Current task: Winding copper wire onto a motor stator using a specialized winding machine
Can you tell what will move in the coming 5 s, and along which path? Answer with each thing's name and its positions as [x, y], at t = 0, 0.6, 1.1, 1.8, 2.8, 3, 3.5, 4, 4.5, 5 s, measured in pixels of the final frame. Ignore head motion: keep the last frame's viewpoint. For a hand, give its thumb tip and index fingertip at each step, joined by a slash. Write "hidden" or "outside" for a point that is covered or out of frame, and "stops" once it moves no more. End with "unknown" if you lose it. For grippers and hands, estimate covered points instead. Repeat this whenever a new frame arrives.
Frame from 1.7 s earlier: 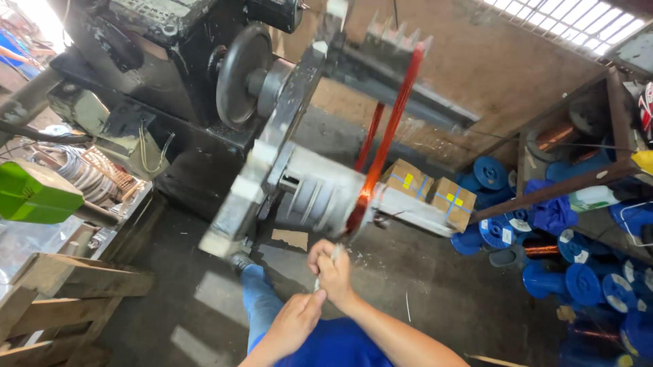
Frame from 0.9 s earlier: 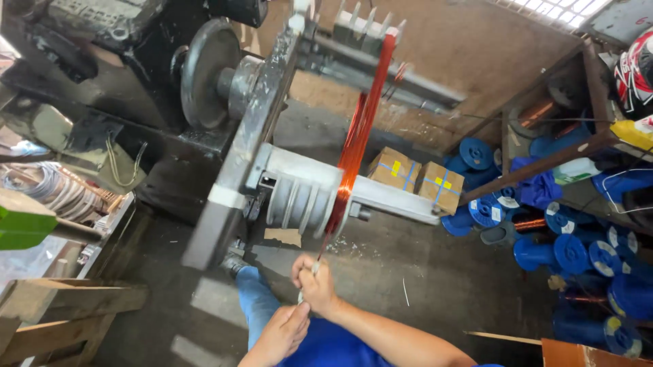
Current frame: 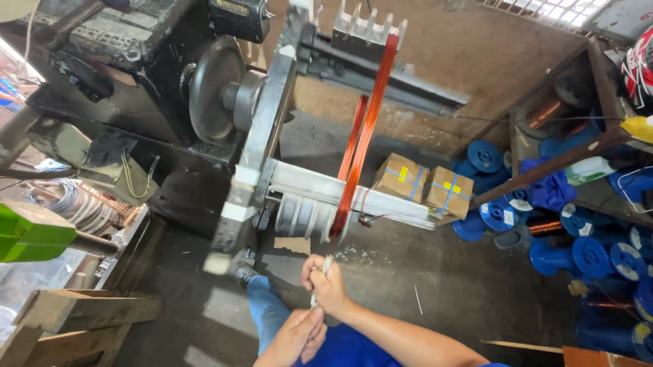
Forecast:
copper wire: [334, 246] [345, 236] [338, 242] [326, 252] [340, 215] [335, 222] [345, 206] [347, 202] [343, 210] [327, 254]
white wire guide sleeve: [321, 278] [328, 290] [320, 289] [315, 279] [316, 279] [303, 298] hidden hidden hidden hidden
left hand: [322, 311]/[307, 339] [325, 327]/[309, 352] [318, 320]/[302, 348] [317, 299]/[306, 322] [313, 306]/[303, 321] [316, 299]/[313, 298] [314, 296]/[312, 315] [320, 292]/[311, 322] [324, 288]/[314, 325] [312, 316]/[312, 340]
right hand: [311, 278]/[305, 284] [313, 286]/[309, 293] [307, 284]/[304, 292] [308, 275]/[301, 280] [334, 240]/[323, 270] [318, 248]/[317, 271] [311, 237]/[327, 263] [315, 230]/[331, 258] [317, 226]/[335, 253] [297, 267]/[320, 286]

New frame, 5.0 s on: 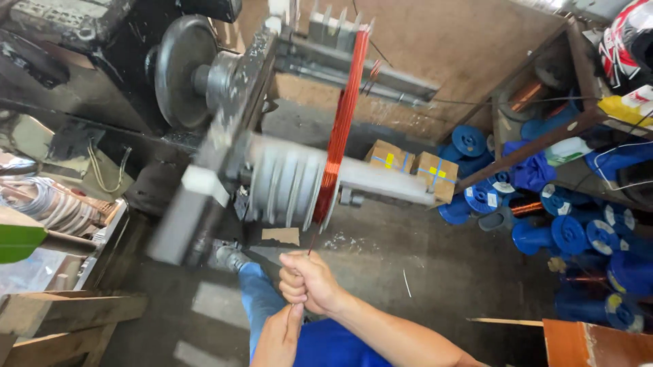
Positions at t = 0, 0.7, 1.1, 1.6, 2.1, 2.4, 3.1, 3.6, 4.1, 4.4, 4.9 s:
copper wire: [312, 241] [311, 238] [322, 208] [313, 228] [328, 205] [315, 237] [314, 228] [323, 214] [327, 213] [323, 233] [330, 189]
left hand: [300, 304]/[300, 328] [298, 308]/[302, 323] [303, 284]/[301, 298] [308, 288]/[308, 296] [305, 299]/[314, 307] [301, 292]/[302, 304] [302, 284]/[303, 298] [301, 292]/[302, 307] [312, 290]/[305, 316] [311, 290]/[308, 309] [306, 272]/[302, 289]
right hand: [281, 255]/[305, 273] [282, 252]/[302, 277] [287, 234]/[302, 259] [288, 238]/[303, 263] [295, 241]/[308, 268] [288, 245]/[302, 266] [291, 238]/[305, 260] [290, 243]/[304, 266] [301, 235]/[316, 262] [297, 241]/[313, 265] [308, 221]/[308, 249]

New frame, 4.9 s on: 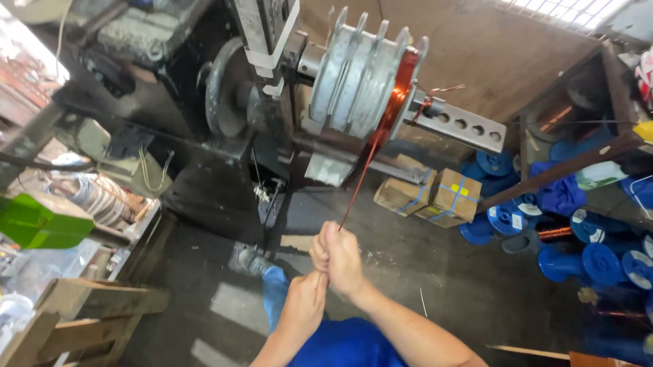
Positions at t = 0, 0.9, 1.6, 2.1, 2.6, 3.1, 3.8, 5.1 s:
copper wire: [353, 198] [304, 174] [329, 206] [336, 226] [335, 208] [323, 227] [343, 202] [332, 242]
white wire guide sleeve: hidden hidden hidden hidden [331, 228] hidden hidden [314, 273]
left hand: [326, 276]/[321, 291] [274, 272]/[279, 276] unknown
right hand: [332, 225]/[330, 253] [263, 205]/[275, 235] [309, 240]/[312, 268] [318, 232]/[321, 261] [316, 219]/[325, 247] [292, 244]/[312, 268] [306, 224]/[326, 246] [291, 267]/[310, 283]

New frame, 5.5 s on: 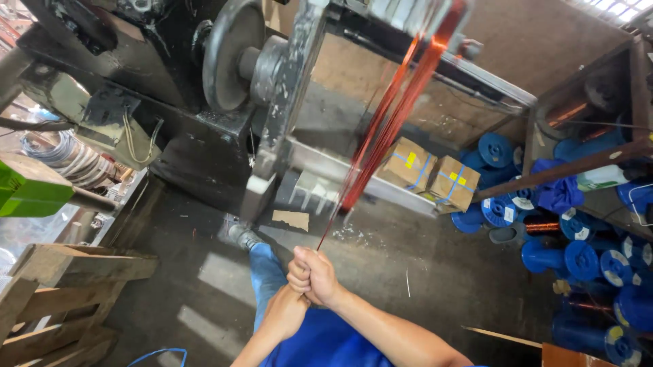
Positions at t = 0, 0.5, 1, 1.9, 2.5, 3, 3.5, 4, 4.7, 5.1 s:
copper wire: [328, 229] [336, 218] [330, 226] [317, 236] [324, 232] [332, 219] [319, 244] [335, 232] [324, 248] [339, 218]
left hand: [306, 296]/[310, 298] [308, 300]/[307, 301] [311, 299]/[314, 298] [305, 295]/[312, 293] [307, 290]/[313, 290] [309, 287]/[318, 287] [308, 298]/[315, 298] [305, 305]/[315, 306] [304, 309]/[310, 311] [302, 305]/[307, 309]
right hand: [295, 249]/[311, 268] [305, 244]/[318, 267] [305, 248]/[318, 273] [291, 248]/[304, 272] [297, 244]/[310, 268] [303, 237]/[315, 261] [297, 254]/[309, 274] [299, 261]/[310, 283] [295, 261]/[308, 284] [291, 258]/[307, 281]

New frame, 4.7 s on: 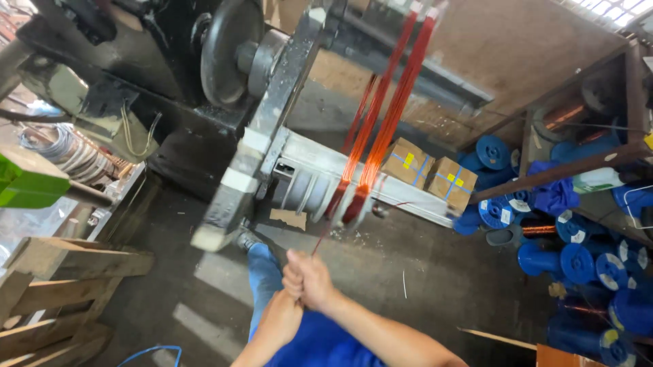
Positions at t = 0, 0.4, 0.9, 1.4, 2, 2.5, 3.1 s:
copper wire: [320, 240] [336, 210] [329, 236] [315, 233] [328, 235] [319, 224] [346, 197]
left hand: [300, 300]/[305, 302] [297, 296]/[303, 301] [308, 296]/[314, 300] [301, 302]/[307, 284] [305, 301]/[311, 302] [284, 309]/[284, 317] [269, 264]/[269, 210]
right hand: [292, 251]/[304, 274] [287, 248]/[303, 271] [296, 246]/[311, 270] [288, 255]/[295, 285] [290, 293]/[300, 307] [295, 279]/[286, 288] [332, 226]/[322, 223]

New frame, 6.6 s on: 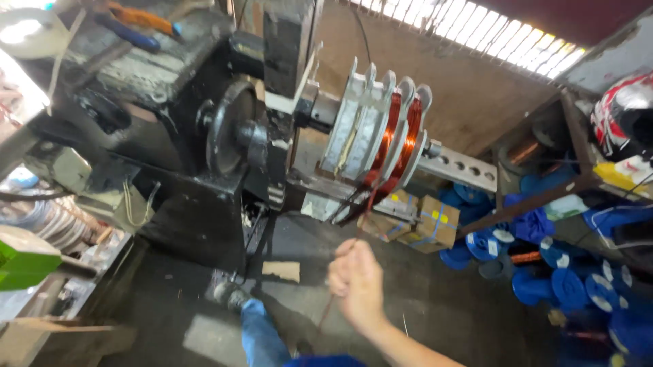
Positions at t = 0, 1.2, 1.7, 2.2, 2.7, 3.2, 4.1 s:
copper wire: [363, 222] [325, 282] [326, 272] [311, 281] [309, 280] [313, 275] [323, 291]
white wire guide sleeve: hidden hidden hidden outside [292, 323] [302, 303] [302, 326]
right hand: [349, 253]/[338, 256] [310, 311]/[301, 321] [317, 303]/[309, 317] [294, 327]/[289, 340] [266, 335]/[251, 343] [286, 311]/[268, 318] [281, 325]/[270, 337]

